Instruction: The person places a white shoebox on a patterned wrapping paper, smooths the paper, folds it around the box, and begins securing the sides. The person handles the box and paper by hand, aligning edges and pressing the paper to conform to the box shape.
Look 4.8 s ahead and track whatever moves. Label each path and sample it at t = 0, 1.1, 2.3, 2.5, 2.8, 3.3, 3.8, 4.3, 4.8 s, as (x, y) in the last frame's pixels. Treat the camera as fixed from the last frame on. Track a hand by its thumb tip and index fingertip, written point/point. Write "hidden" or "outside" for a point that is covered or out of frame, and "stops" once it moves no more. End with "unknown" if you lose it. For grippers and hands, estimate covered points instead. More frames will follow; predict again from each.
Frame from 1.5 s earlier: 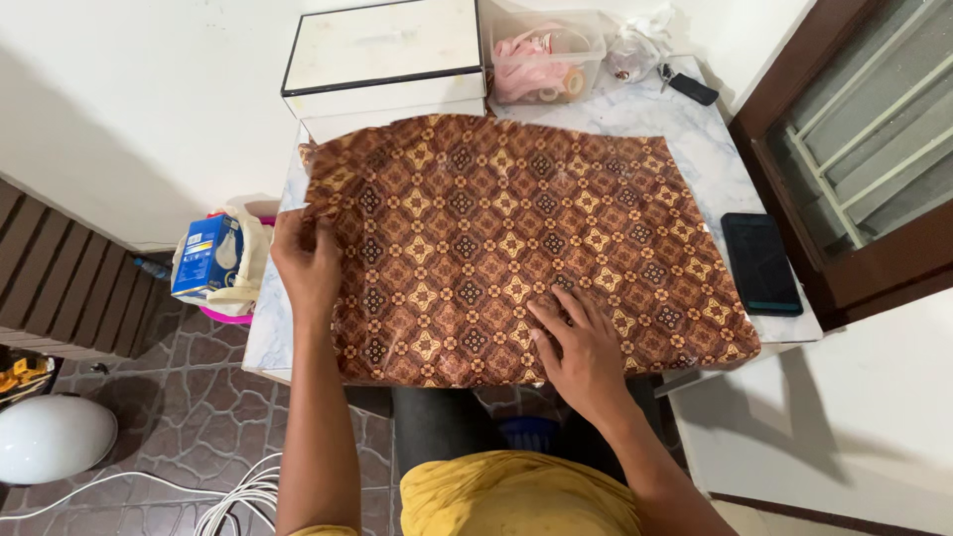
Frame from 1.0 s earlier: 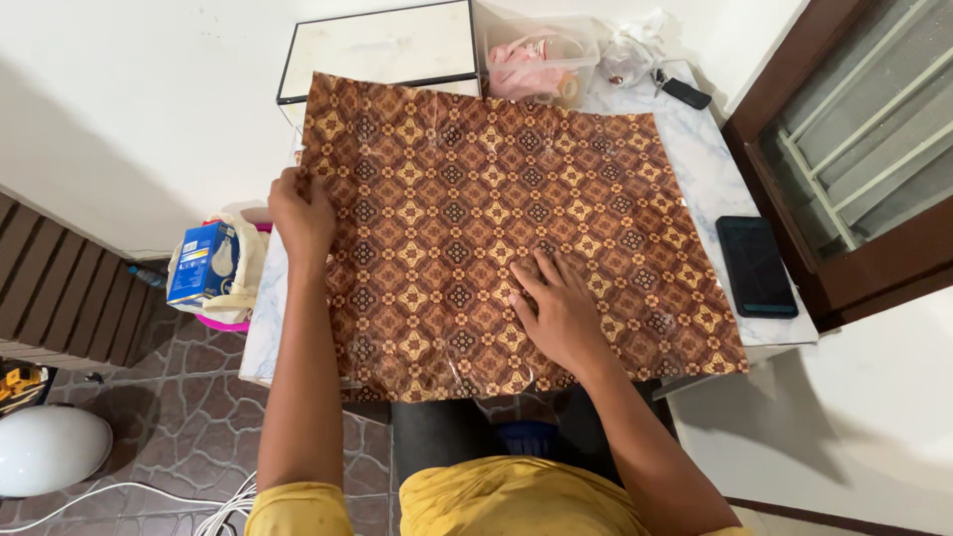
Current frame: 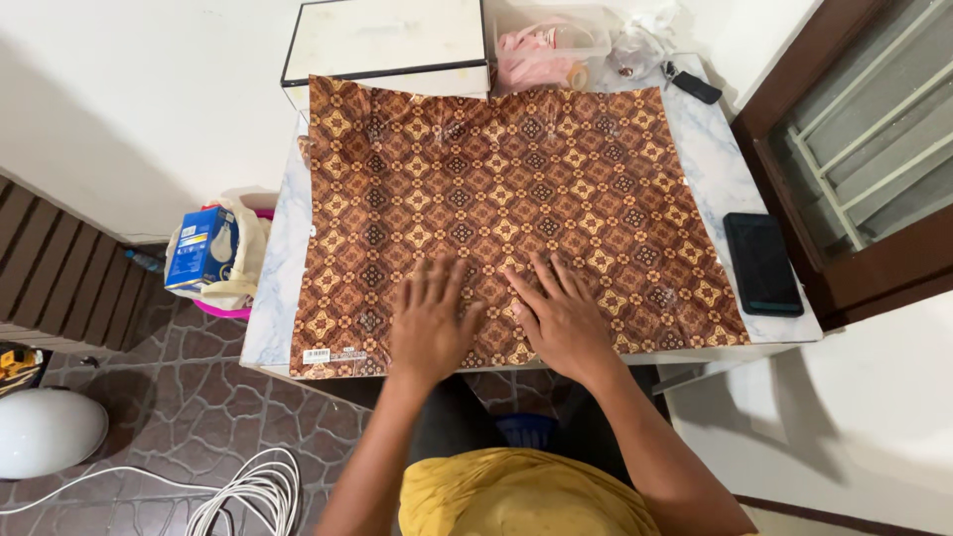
large brown patterned wrapping paper with white back: (503, 217) (504, 215) (494, 223) (487, 225) (496, 231) (487, 227) (484, 240) (480, 272) (471, 281)
left hand: (481, 301)/(458, 258) (508, 304)/(493, 265) (494, 313)/(477, 271) (486, 317)/(469, 274) (522, 312)/(499, 272) (545, 328)/(505, 270) (543, 343)/(502, 285) (557, 322)/(518, 266) (554, 346)/(519, 288)
right hand: (518, 305)/(508, 268) (517, 300)/(512, 268) (627, 308)/(646, 270) (601, 312)/(618, 268) (547, 328)/(551, 283) (613, 309)/(624, 267) (620, 293)/(634, 258) (588, 315)/(597, 272) (580, 297)/(588, 254)

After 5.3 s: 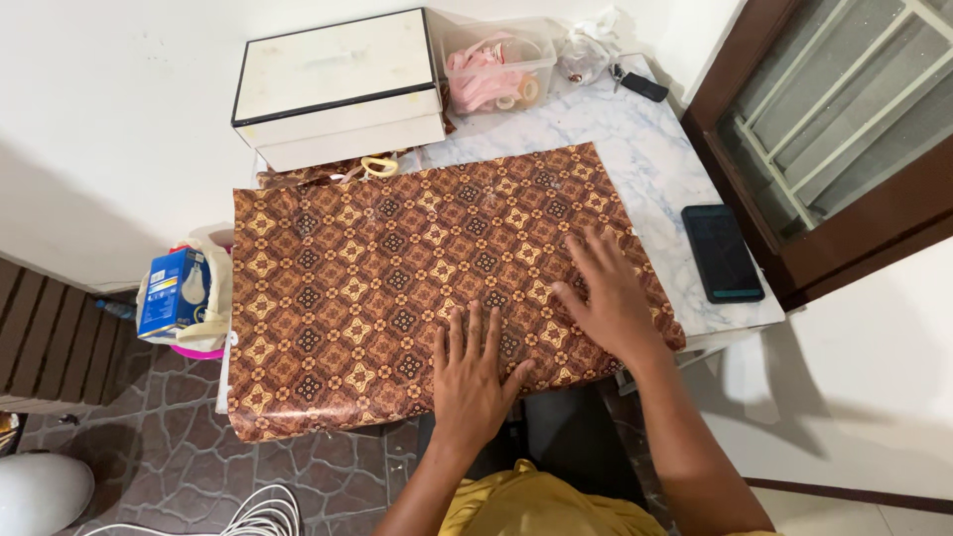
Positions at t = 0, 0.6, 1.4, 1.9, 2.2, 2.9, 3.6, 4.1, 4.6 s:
large brown patterned wrapping paper with white back: (442, 305) (434, 329) (430, 330) (429, 343) (431, 339) (457, 331) (458, 326) (419, 348) (330, 339)
left hand: (530, 358)/(490, 306) (526, 333)/(502, 288) (528, 346)/(501, 302) (529, 344)/(505, 297) (529, 340)/(505, 293) (470, 370)/(450, 335) (312, 420)/(265, 421) (141, 460)/(148, 454) (24, 419)/(81, 334)
right hand: (554, 284)/(570, 235) (523, 321)/(525, 274) (573, 270)/(588, 230) (529, 300)/(538, 252) (549, 276)/(563, 235) (549, 306)/(558, 263) (532, 324)/(555, 275) (536, 323)/(551, 283) (433, 502)/(433, 432)

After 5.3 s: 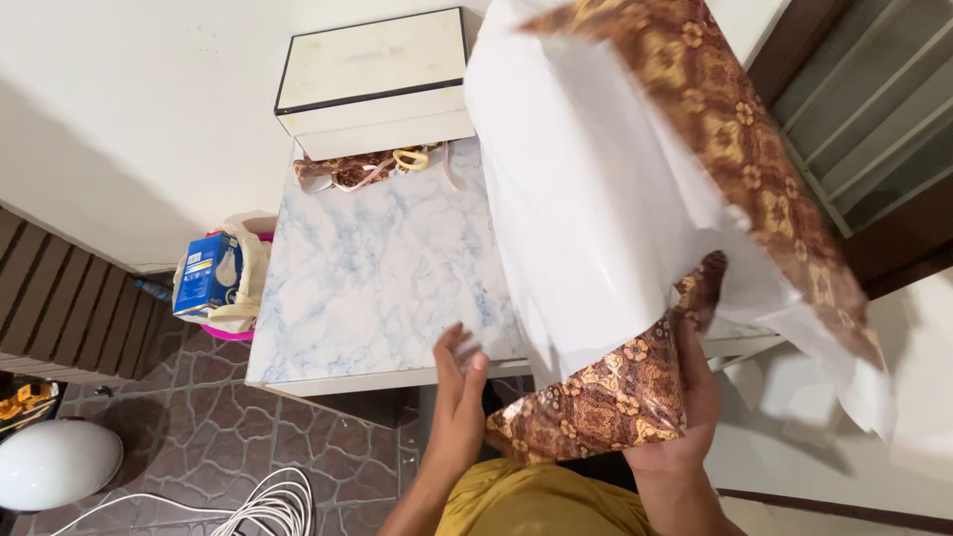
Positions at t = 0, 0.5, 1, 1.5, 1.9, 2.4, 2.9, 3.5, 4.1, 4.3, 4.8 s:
large brown patterned wrapping paper with white back: (640, 223) (598, 224) (526, 262) (508, 265) (512, 286) (519, 284) (469, 289) (502, 287) (505, 286) (501, 284) (522, 302)
left hand: (481, 353)/(458, 325) (486, 400)/(528, 421) (408, 414)/(392, 361) (324, 391)/(319, 364) (316, 396)/(304, 363) (454, 382)/(431, 337) (449, 376)/(411, 318) (473, 385)/(421, 329) (365, 394)/(317, 351) (399, 405)/(352, 335) (531, 416)/(500, 354)
right hand: (690, 332)/(657, 304) (657, 337)/(627, 315) (652, 357)/(623, 336) (574, 460)/(538, 440) (574, 384)/(584, 340) (551, 396)/(572, 319) (621, 377)/(651, 307) (582, 373)/(586, 301) (636, 368)/(665, 295) (637, 365)/(664, 292) (543, 379)/(553, 320)

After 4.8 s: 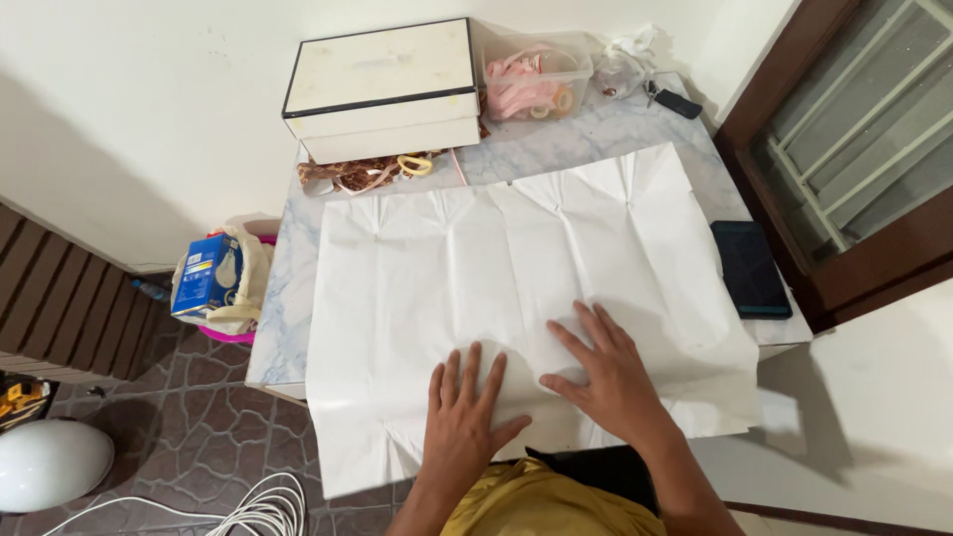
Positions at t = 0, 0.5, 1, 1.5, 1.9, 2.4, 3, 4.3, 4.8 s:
large brown patterned wrapping paper with white back: (521, 305) (509, 343) (508, 357) (522, 385) (521, 380) (507, 376) (516, 348) (517, 293) (508, 297)
left hand: (528, 419)/(498, 356) (516, 402)/(484, 338) (513, 361)/(485, 311) (517, 352)/(489, 303) (436, 350)/(395, 299) (493, 352)/(464, 305) (520, 320)/(498, 280) (389, 318)/(353, 283) (516, 338)/(492, 294)
right hand: (541, 382)/(551, 323) (549, 364)/(551, 319) (544, 341)/(551, 306) (523, 354)/(526, 311) (613, 318)/(623, 276) (613, 299)/(628, 258) (532, 331)/(533, 287) (607, 285)/(620, 248) (588, 285)/(595, 255)

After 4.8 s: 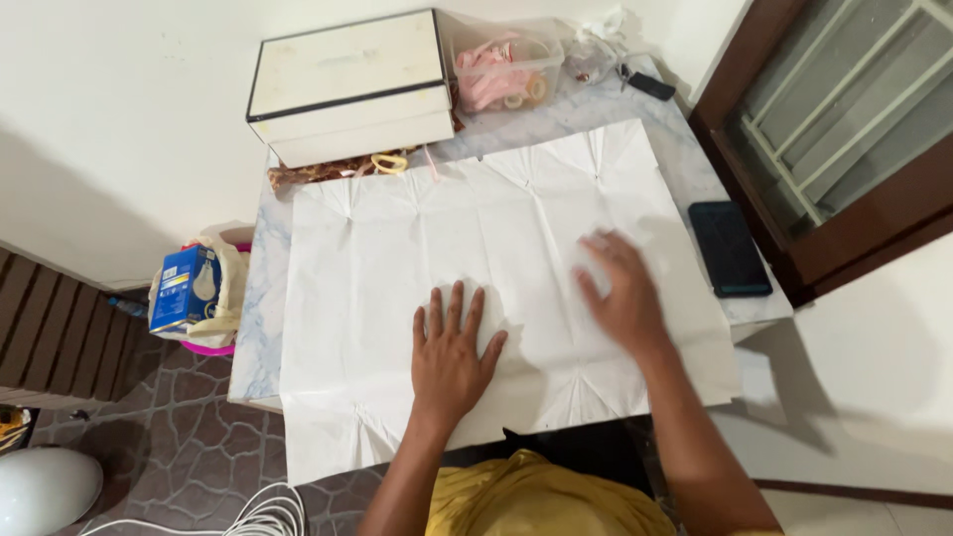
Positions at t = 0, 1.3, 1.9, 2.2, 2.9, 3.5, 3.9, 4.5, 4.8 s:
large brown patterned wrapping paper with white back: (494, 290) (497, 268) (496, 259) (497, 265) (496, 284) stops
white shoebox with black trim: (351, 86) (351, 86) (351, 86) (351, 86) (351, 86) (351, 86) (348, 66) (358, 57) (367, 48)
left hand: (503, 332)/(477, 289) (416, 392)/(425, 345) (431, 378)/(404, 313) (439, 393)/(406, 314) (454, 360)/(404, 301) (421, 145)/(429, 156) (403, 134)/(415, 150) (370, 151)/(400, 141) (359, 134)/(378, 139)
right hand: (573, 274)/(579, 243) (586, 363)/(583, 311) (576, 363)/(568, 298) (571, 385)/(566, 295) (547, 353)/(554, 302) (470, 140)/(482, 122) (429, 76)/(443, 82) (452, 100)/(469, 100) (474, 108)/(485, 107)

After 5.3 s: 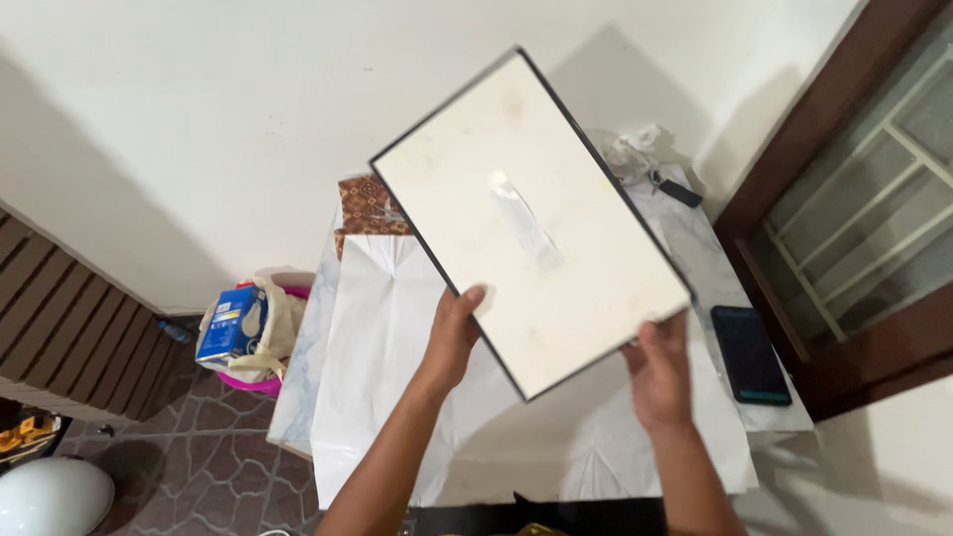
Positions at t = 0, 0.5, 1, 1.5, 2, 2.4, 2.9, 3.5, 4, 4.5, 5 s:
white shoebox with black trim: (530, 223) (543, 299) (544, 318) (545, 325) (554, 316) (552, 309) (540, 298) (550, 342) (544, 331) (541, 322) (547, 318)
left hand: (477, 286)/(479, 265) (478, 340)/(473, 313) (466, 330)/(478, 320) (499, 433)/(460, 356) (496, 431)/(467, 356) (494, 439)/(475, 376) (487, 441)/(457, 379) (451, 446)/(441, 358) (508, 427)/(463, 370) (430, 404)/(443, 344) (465, 401)/(478, 365)
right hand: (641, 322)/(659, 277) (614, 413)/(597, 407) (605, 416)/(624, 431) (607, 432)/(622, 389) (605, 413)/(630, 372) (565, 417)/(591, 388) (603, 422)/(655, 395) (595, 429)/(632, 378) (624, 445)/(626, 390) (634, 420)/(620, 388) (547, 468)/(636, 405)

